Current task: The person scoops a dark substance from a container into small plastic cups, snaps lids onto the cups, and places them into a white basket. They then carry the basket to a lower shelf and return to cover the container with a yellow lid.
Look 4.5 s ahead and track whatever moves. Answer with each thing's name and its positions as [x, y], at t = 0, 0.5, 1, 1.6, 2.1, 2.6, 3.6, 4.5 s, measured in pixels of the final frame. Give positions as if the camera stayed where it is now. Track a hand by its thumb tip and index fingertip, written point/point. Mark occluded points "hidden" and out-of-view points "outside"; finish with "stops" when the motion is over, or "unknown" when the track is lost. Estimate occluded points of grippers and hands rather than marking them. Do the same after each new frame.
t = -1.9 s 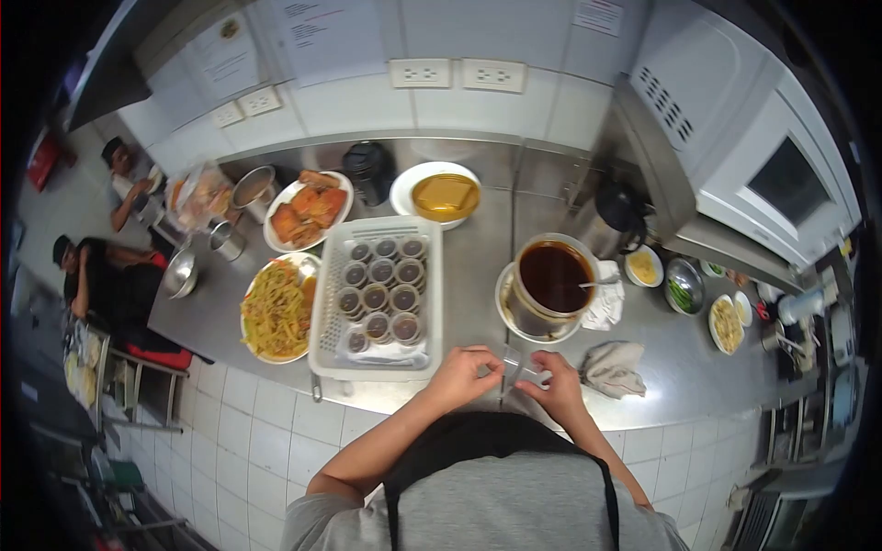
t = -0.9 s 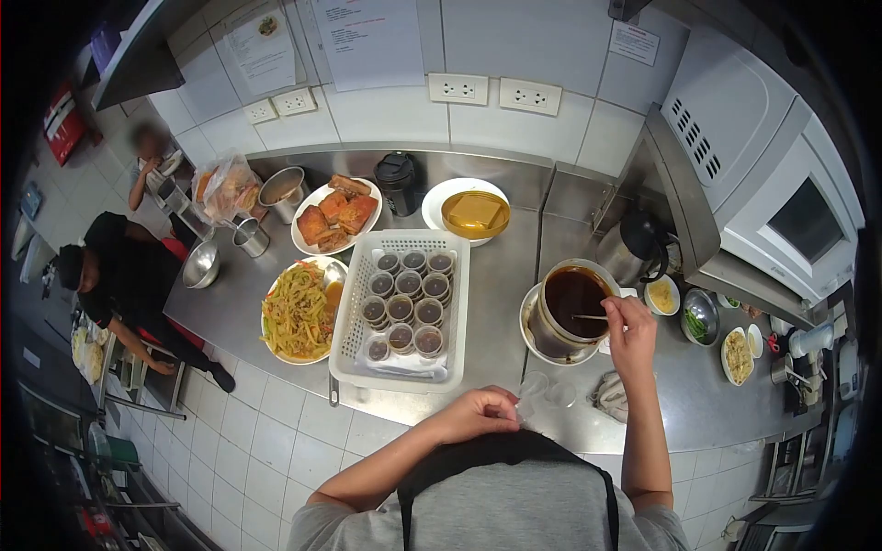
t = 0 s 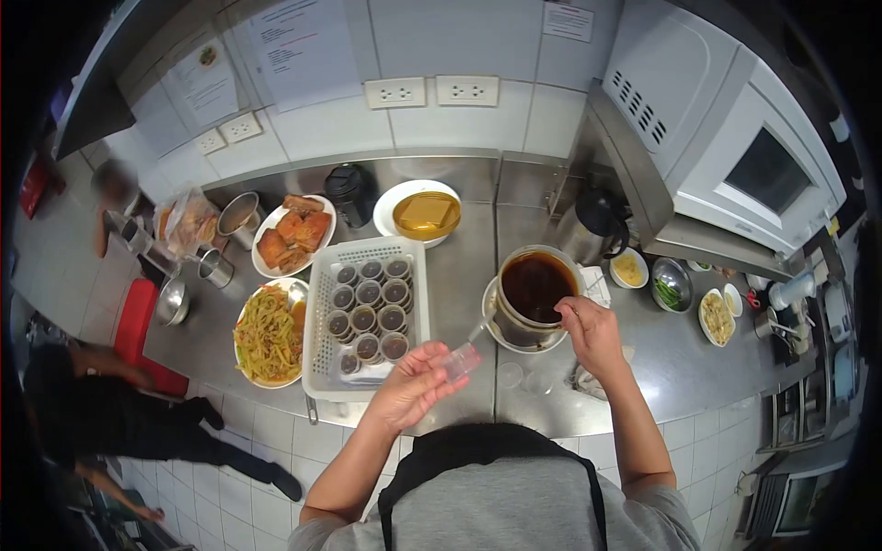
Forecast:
small clear plastic cup with hinged lid: [460, 362] [491, 275] [501, 275] [517, 279] [522, 277] [521, 278] [513, 350] [497, 398]
metal spoon: [560, 313] [569, 300] [573, 290] [577, 272] [563, 289] [564, 288] [581, 296] [581, 296]
left hand: [439, 371]/[447, 353] [498, 296]/[481, 253] [507, 297]/[496, 247] [525, 301]/[498, 228] [529, 296]/[484, 224] [525, 302]/[492, 227] [509, 373]/[481, 284] [488, 403]/[478, 366]
right hand: [562, 311]/[561, 307] [623, 288]/[607, 299] [632, 281]/[616, 292] [646, 263]/[629, 273] [593, 316]/[591, 312] [593, 320]/[594, 317] [605, 351]/[579, 349] [494, 396]/[490, 387]

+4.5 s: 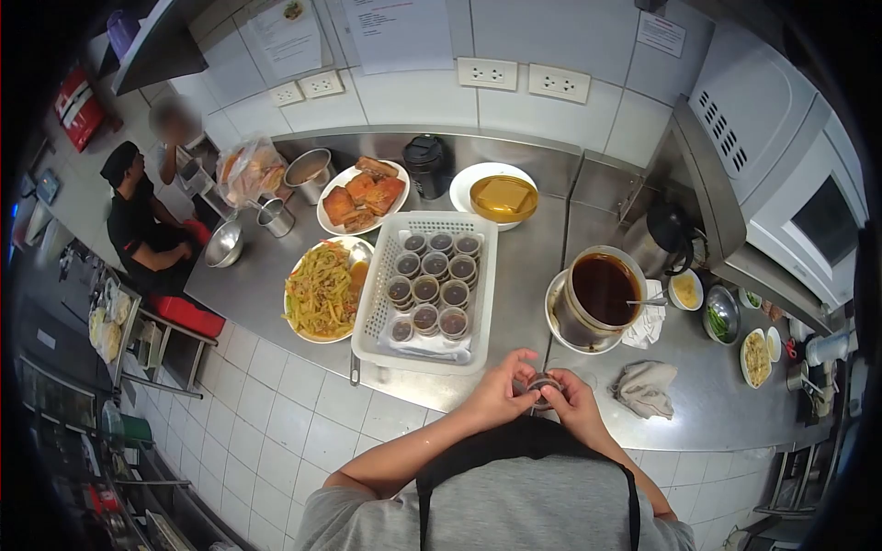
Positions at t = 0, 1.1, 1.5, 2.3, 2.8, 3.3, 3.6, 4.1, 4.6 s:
small clear plastic cup with hinged lid: [543, 391] [420, 318] stops
small clear plastic cup with hinged lid: hidden [571, 389] [535, 372] [546, 405] [508, 376] [505, 350] [518, 319] [593, 275] [603, 271]
metal spoon: [645, 302] [645, 302] [645, 302] [613, 294] [633, 312] [633, 305] [634, 302] [665, 278] [644, 291]
left hand: [537, 394]/[535, 355] [438, 322]/[433, 307] [551, 376]/[553, 340] [529, 420]/[554, 417] [526, 392]/[516, 363] [509, 370]/[507, 342] [514, 336]/[520, 307] [597, 295]/[552, 216] [603, 290]/[556, 217]
right hand: [544, 388]/[542, 379] [562, 400]/[575, 372] [524, 400]/[545, 351] [622, 295]/[622, 293] [633, 313]/[631, 315] [683, 297]/[666, 302] [689, 295]/[672, 302] [728, 282]/[709, 285] [669, 329]/[674, 319]

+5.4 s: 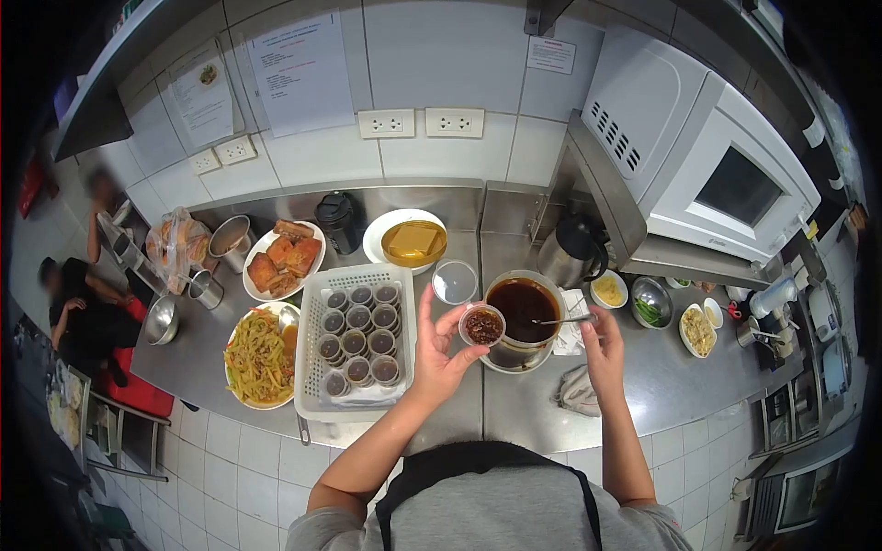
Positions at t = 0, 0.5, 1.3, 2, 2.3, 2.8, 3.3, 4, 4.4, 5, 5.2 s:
small clear plastic cup with hinged lid: [481, 325] [485, 362] [483, 379] [327, 381] [329, 379] hidden hidden hidden hidden hidden hidden
metal spoon: [562, 321] [561, 302] [561, 302] [561, 302] [561, 302] [561, 302] hidden hidden hidden hidden hidden
white plastic basket of sauce cups: [356, 340] [356, 340] [356, 340] [356, 340] [360, 342] [372, 359] [467, 464] [712, 516] [753, 489] [785, 468] [791, 459]
left hand: [487, 349]/[428, 287] [483, 390]/[472, 365] [479, 388]/[472, 362] [325, 382]/[329, 367] [321, 364]/[325, 352] [307, 391]/[293, 363] [448, 537]/[430, 466] [699, 527]/[733, 482] [732, 503]/[762, 481] [787, 490]/[797, 472] [791, 479]/[798, 462]
right hand: [589, 322]/[588, 314] [513, 353]/[493, 343] [486, 379]/[477, 365] [424, 406]/[430, 376] [408, 388]/[422, 367] [419, 407]/[421, 369] [526, 535]/[531, 489] outside/[695, 542] [734, 533]/[740, 520] [773, 504]/[776, 493] [780, 494]/[783, 483]

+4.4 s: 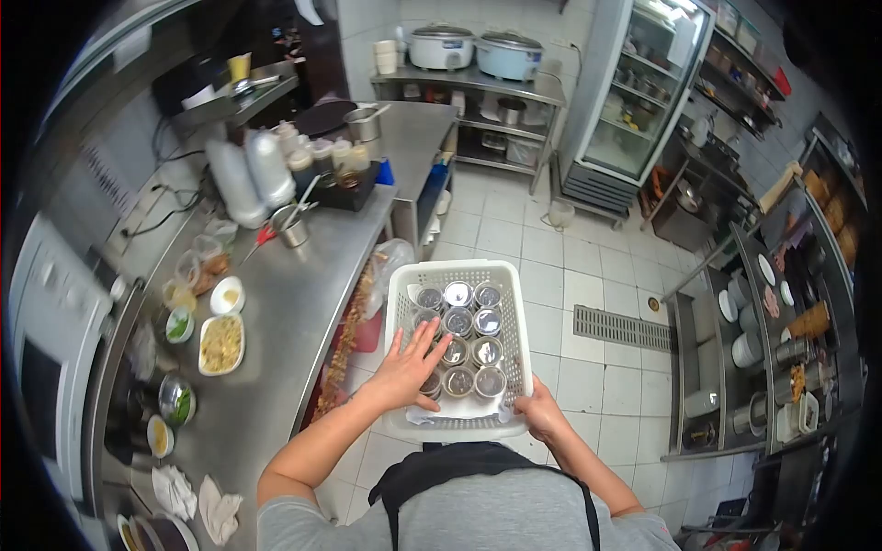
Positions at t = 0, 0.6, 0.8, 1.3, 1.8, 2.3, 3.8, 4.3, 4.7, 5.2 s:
white plastic basket of sauce cups: [458, 349] [515, 217] [517, 192] [527, 139] [528, 118] [488, 103] [402, 106] stops
left hand: [438, 413]/[449, 335] [557, 223]/[543, 192] [551, 200]/[536, 176] [526, 118]/[513, 109] [468, 138]/[449, 132] [447, 124]/[430, 119] [413, 115]/[407, 114] [412, 113]/[397, 112] [466, 135]/[449, 134] [508, 195]/[505, 211]
right hand: [513, 407]/[509, 373] [559, 256]/[548, 239] [559, 228]/[548, 214] [559, 172]/[554, 165] [553, 139]/[550, 136] [514, 114]/[508, 111] [415, 108]/[413, 112] [420, 116]/[422, 125] [433, 116]/[423, 109] [455, 164]/[435, 159]

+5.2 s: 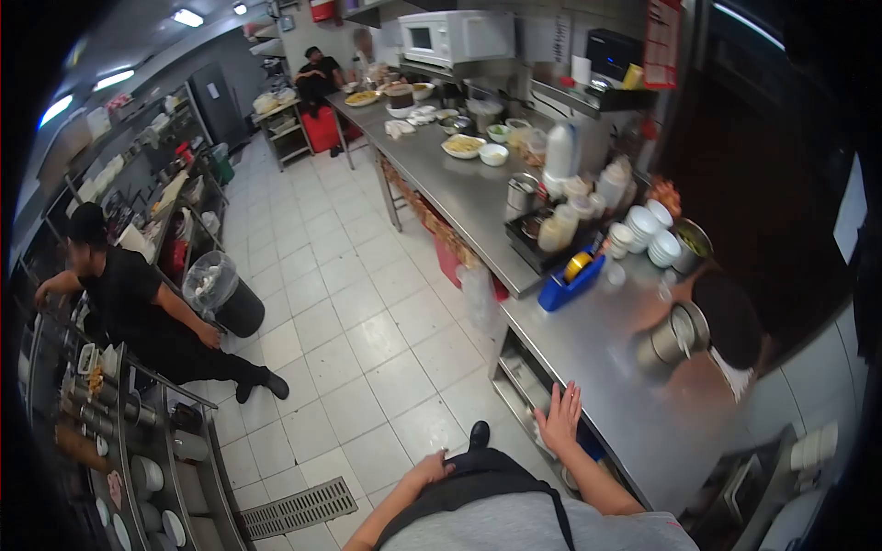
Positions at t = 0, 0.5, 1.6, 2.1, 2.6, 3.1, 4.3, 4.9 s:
left hand: [455, 467]/[445, 451] [348, 426]/[340, 423] [313, 222]/[310, 225] [305, 194]/[302, 197] [345, 93]/[348, 89] [405, 84]/[410, 72] [387, 72]/[403, 57] [400, 83]/[410, 83]
right hand: [537, 413]/[558, 386] [420, 322]/[419, 317] [380, 102]/[392, 96] [394, 89]/[407, 82] [395, 82]/[408, 77] [391, 79]/[406, 75] [388, 75]/[397, 71] [388, 89]/[401, 84]

